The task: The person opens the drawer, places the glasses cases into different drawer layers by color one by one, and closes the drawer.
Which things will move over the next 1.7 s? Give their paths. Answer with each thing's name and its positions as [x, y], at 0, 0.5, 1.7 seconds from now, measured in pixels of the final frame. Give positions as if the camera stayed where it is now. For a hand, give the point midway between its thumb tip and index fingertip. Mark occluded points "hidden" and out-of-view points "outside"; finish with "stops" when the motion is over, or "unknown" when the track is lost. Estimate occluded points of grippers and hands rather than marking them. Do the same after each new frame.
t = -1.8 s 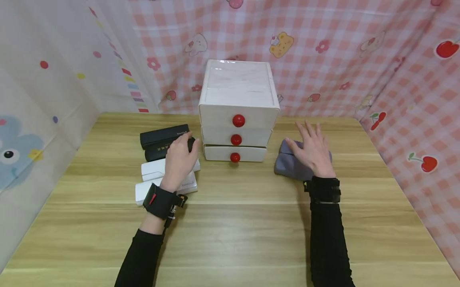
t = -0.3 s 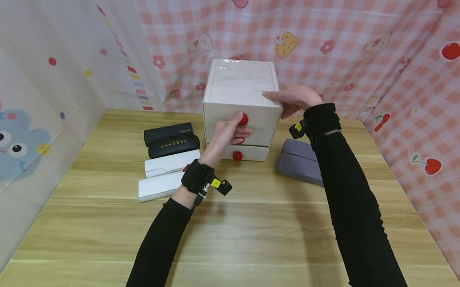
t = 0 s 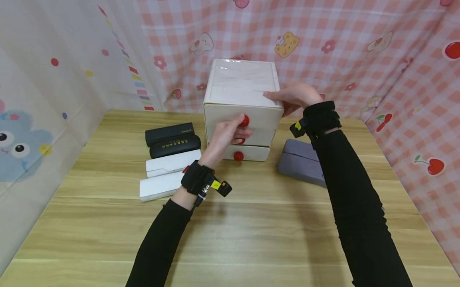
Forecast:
white drawer with red knob: [244, 118] [243, 127] [242, 145]
left hand: [245, 122] [244, 135] [228, 183]

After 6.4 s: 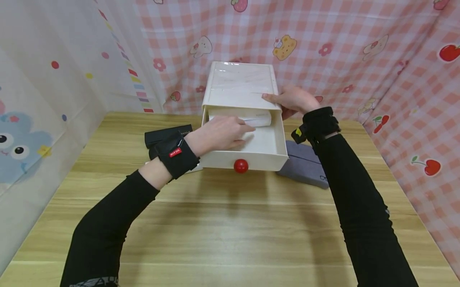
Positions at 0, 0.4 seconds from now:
left hand: [247, 137] [237, 134]

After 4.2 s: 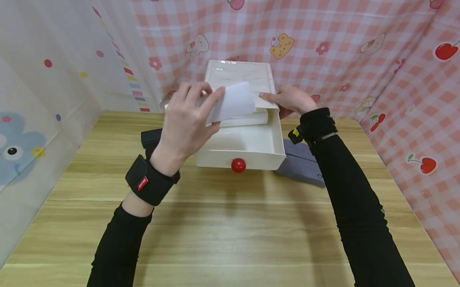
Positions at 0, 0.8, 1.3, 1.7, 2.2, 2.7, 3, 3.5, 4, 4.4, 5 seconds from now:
white drawer with red knob: [239, 147] [239, 147] [239, 147] [239, 147] [239, 147] [239, 147] [239, 147] [243, 154] [241, 138] [241, 126] [240, 117]
white glasses case with flap: [212, 105] [239, 127] [237, 138] [236, 138] [236, 134] [236, 133] [236, 133] [236, 133] [236, 133] [236, 133] hidden
left hand: [221, 106] [245, 129] [243, 139] [242, 140] [240, 136] [243, 137] [244, 147] [244, 162] [242, 148] [242, 133] [242, 121]

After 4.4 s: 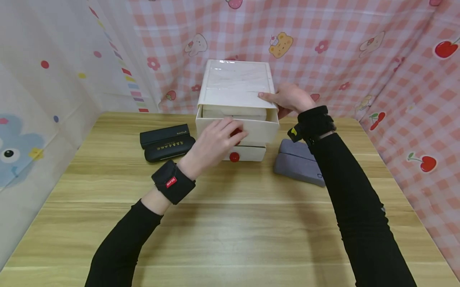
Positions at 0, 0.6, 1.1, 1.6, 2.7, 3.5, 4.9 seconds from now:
white drawer with red knob: [246, 144] [246, 144] [246, 144] [246, 144] [236, 139] [235, 150] [235, 166]
left hand: [241, 134] [241, 121] [241, 123] [239, 141] [235, 140] [239, 162] [234, 192]

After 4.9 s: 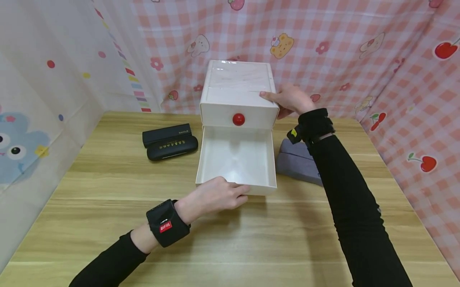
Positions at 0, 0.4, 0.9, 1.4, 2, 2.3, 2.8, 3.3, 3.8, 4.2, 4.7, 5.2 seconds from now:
black oval glasses case with gold lettering: [172, 147] [172, 147] [172, 147] [172, 147] [173, 147] [173, 148] [174, 148] [175, 149] [171, 143] [169, 136] [176, 131] [199, 132]
left hand: [235, 190] [240, 187] [218, 152] [187, 138] [182, 146] [181, 147] [181, 149] [182, 150] [179, 143] [178, 137] [184, 133] [206, 135]

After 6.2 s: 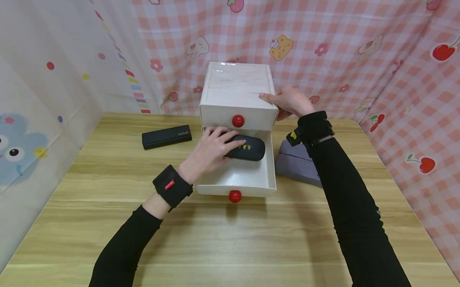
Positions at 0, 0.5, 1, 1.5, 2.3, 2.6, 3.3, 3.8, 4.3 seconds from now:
left hand: [237, 151] [238, 153] [235, 148] [224, 141] [185, 127] [182, 130] [178, 136] [176, 137] [176, 141]

